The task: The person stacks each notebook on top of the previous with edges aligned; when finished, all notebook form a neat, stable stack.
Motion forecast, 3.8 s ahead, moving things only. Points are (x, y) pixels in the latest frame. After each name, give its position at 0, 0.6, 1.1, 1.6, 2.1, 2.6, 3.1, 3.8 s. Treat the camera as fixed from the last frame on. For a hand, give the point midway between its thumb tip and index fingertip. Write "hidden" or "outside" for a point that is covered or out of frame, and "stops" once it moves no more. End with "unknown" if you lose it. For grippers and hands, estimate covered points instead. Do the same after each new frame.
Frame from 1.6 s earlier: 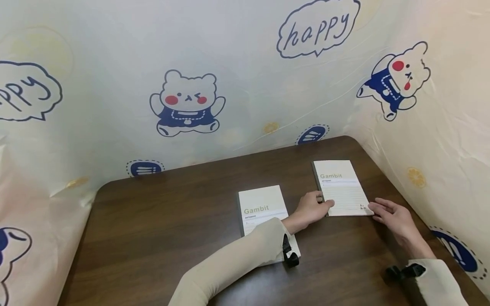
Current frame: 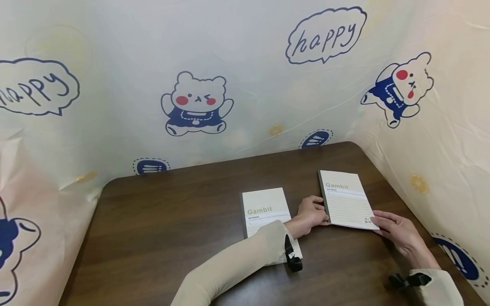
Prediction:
white Gambit notebook: (347, 199) (341, 196) (318, 198) (287, 212) (272, 224) (271, 225) (269, 224) (257, 191)
left hand: (320, 210) (313, 207) (288, 214) (255, 234) (240, 246) (240, 244) (238, 235) (231, 199)
right hand: (361, 215) (357, 213) (336, 214) (304, 228) (290, 238) (286, 238) (283, 235) (269, 200)

